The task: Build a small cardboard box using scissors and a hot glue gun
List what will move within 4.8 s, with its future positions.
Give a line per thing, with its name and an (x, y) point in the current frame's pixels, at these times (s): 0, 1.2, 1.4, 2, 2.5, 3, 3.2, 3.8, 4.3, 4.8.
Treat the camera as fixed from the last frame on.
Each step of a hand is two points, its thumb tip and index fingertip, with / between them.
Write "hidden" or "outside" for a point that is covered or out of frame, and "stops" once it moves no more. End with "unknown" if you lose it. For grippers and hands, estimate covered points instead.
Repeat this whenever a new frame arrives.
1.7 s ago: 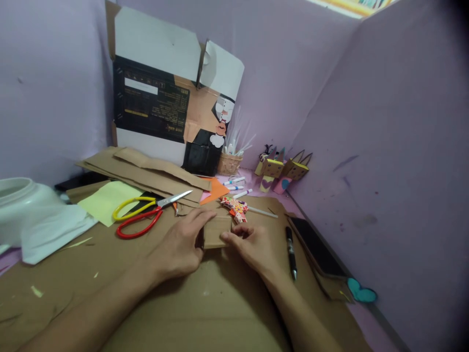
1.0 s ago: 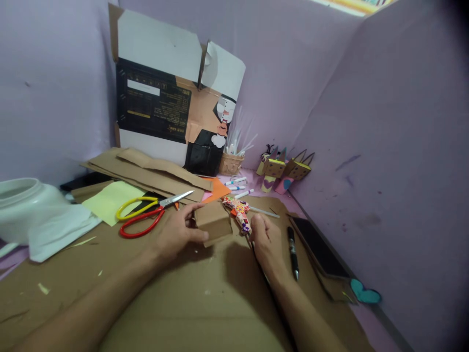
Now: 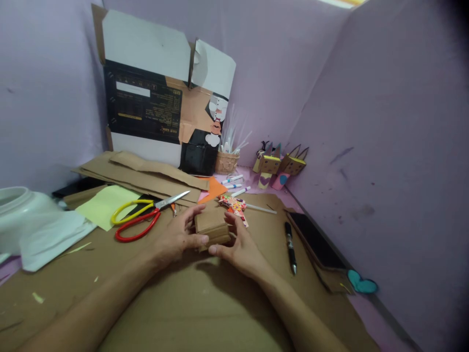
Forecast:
left hand: (210, 240)/(207, 208) (209, 243)/(211, 205) (208, 233)/(210, 207) (199, 236)/(211, 213) (209, 247)/(209, 204) (210, 254)/(214, 224) (209, 254)/(213, 224) (213, 254)/(213, 213) (213, 253)/(213, 217) (205, 234)/(206, 210)
right hand: (207, 250)/(222, 216) (218, 246)/(223, 207) (223, 235)/(223, 211) (226, 228)/(221, 216) (215, 249)/(224, 204) (213, 255)/(216, 220) (213, 255)/(216, 221) (212, 254)/(217, 218) (212, 257)/(217, 219) (230, 241)/(228, 201)

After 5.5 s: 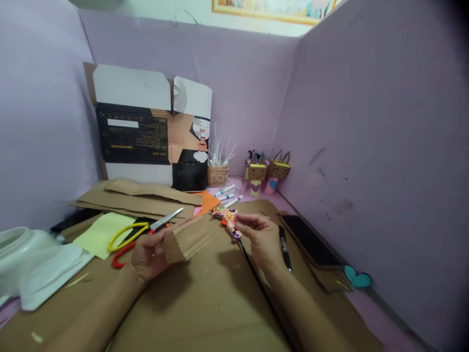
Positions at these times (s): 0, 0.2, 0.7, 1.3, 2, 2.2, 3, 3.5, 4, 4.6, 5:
small brown cardboard box: (186, 241) (189, 246) (199, 253) (205, 237) (203, 246) (208, 243) (204, 238) (204, 238) (205, 241) (206, 240) (203, 249)
left hand: (163, 232)/(188, 221) (165, 241)/(192, 221) (180, 250)/(198, 218) (208, 252)/(192, 220) (197, 247)/(202, 230) (197, 259)/(198, 225) (201, 250)/(203, 231) (200, 253)/(201, 229) (172, 235)/(174, 230) (181, 235)/(181, 234) (192, 253)/(192, 248)
right hand: (233, 223)/(239, 218) (239, 216)/(243, 218) (208, 271)/(207, 232) (219, 232)/(218, 224) (208, 255)/(211, 231) (217, 259)/(214, 221) (218, 233)/(215, 221) (224, 233)/(225, 227) (230, 225)/(231, 221) (203, 255)/(208, 219) (213, 244)/(213, 217)

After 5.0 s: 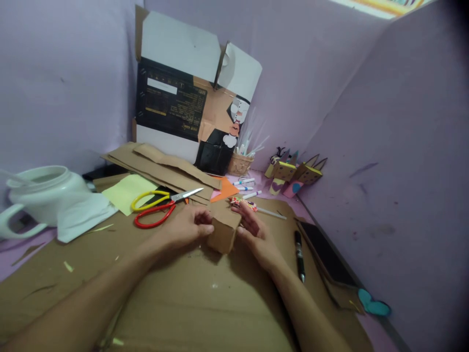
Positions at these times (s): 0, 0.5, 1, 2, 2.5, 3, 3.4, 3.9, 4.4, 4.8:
small brown cardboard box: (224, 231) (232, 239) (230, 232) (227, 231) (225, 230) (224, 233) (231, 238) (229, 231) stops
left hand: (214, 232)/(214, 227) (204, 236)/(206, 231) (208, 241)/(207, 239) (221, 248)/(222, 209) (212, 232)/(218, 206) (208, 232)/(216, 221) (217, 233)/(211, 237) (207, 230)/(214, 227) (211, 241)/(220, 205) (226, 231)/(222, 214)
right hand: (236, 229)/(237, 203) (256, 214)/(243, 212) (232, 246)/(239, 215) (232, 251)/(238, 210) (228, 249)/(236, 214) (241, 243)/(239, 222) (257, 215)/(249, 218) (230, 243)/(240, 212) (233, 252)/(240, 208) (248, 222)/(237, 215)

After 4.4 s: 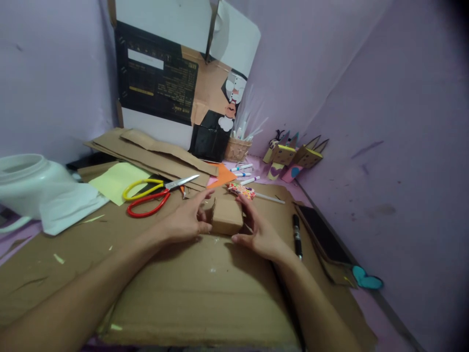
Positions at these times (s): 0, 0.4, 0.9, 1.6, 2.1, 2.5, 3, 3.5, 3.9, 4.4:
small brown cardboard box: (226, 215) (228, 218) (226, 221) (225, 221) (224, 219) (224, 219) (236, 212) (243, 209) (254, 205) (255, 206)
scissors with red and yellow handles: (160, 192) (160, 192) (160, 192) (160, 192) (160, 192) (160, 192) (160, 192) (160, 190) (172, 183) (200, 210)
left hand: (208, 228)/(216, 192) (222, 217)/(219, 201) (218, 230)/(218, 200) (222, 232)/(218, 198) (216, 236)/(216, 196) (214, 237)/(215, 199) (189, 197)/(195, 183) (165, 195)/(158, 194) (177, 184)/(168, 175) (202, 214)/(211, 201)
right hand: (231, 237)/(237, 194) (245, 207)/(234, 201) (234, 232)/(231, 201) (231, 230)/(230, 199) (225, 236)/(231, 198) (223, 234)/(231, 199) (231, 231)/(243, 201) (234, 224)/(249, 199) (241, 218)/(261, 196) (246, 218)/(267, 192)

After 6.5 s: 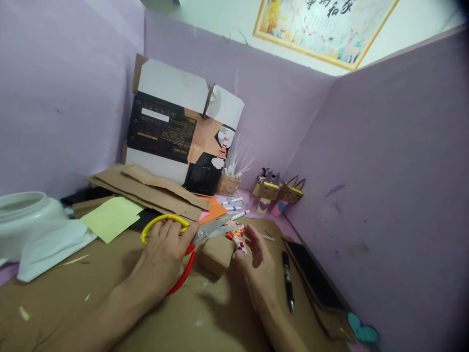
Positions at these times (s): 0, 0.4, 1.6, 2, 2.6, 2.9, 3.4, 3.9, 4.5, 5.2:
small brown cardboard box: (217, 256) (217, 256) (217, 256) (217, 266) (214, 272) (215, 246) (222, 251) (228, 252) (239, 251) (239, 253)
scissors with red and yellow handles: (187, 242) (204, 256) (160, 239) (167, 235) (190, 259) (194, 247) (195, 259) (186, 259) (192, 261) (191, 262)
left hand: (180, 244)/(195, 225) (195, 257)/(213, 236) (158, 243)/(160, 236) (171, 237)/(165, 232) (203, 261)/(205, 258) (203, 247)/(205, 244) (213, 259)/(211, 254) (208, 251)/(206, 249) (189, 264)/(204, 250) (176, 264)/(199, 251)
right hand: (235, 250)/(244, 227) (241, 242)/(235, 247) (216, 273)/(235, 229) (222, 293)/(229, 230) (232, 295)/(228, 235) (226, 278)/(224, 230) (230, 274)/(224, 238) (243, 259)/(230, 237) (250, 264)/(240, 232) (249, 268)/(240, 234)

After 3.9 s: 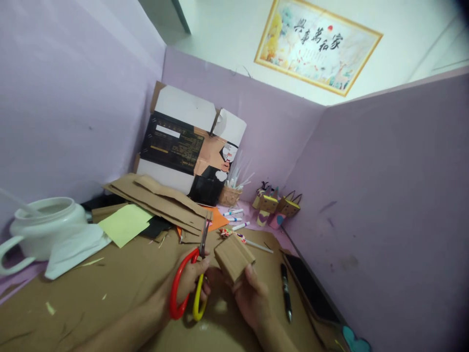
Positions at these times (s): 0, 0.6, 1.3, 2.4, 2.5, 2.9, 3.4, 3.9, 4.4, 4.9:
small brown cardboard box: (234, 258) (244, 257) (244, 258) (254, 255) (253, 255) (254, 256) (252, 257) stops
left hand: (215, 257)/(212, 256) (196, 269)/(210, 257) (186, 268)/(204, 258) (186, 267)/(203, 255) (185, 268)/(203, 255) (189, 266)/(201, 262) (190, 270)/(200, 267) (190, 267)/(201, 263) (187, 274)/(202, 264) (192, 267)/(202, 259)
right hand: (247, 265)/(234, 245) (253, 270)/(243, 241) (252, 273)/(243, 243) (262, 268)/(252, 240) (261, 268)/(252, 240) (260, 270)/(252, 239) (257, 271)/(251, 241) (255, 272)/(252, 241) (252, 275)/(248, 242) (255, 273)/(253, 242)

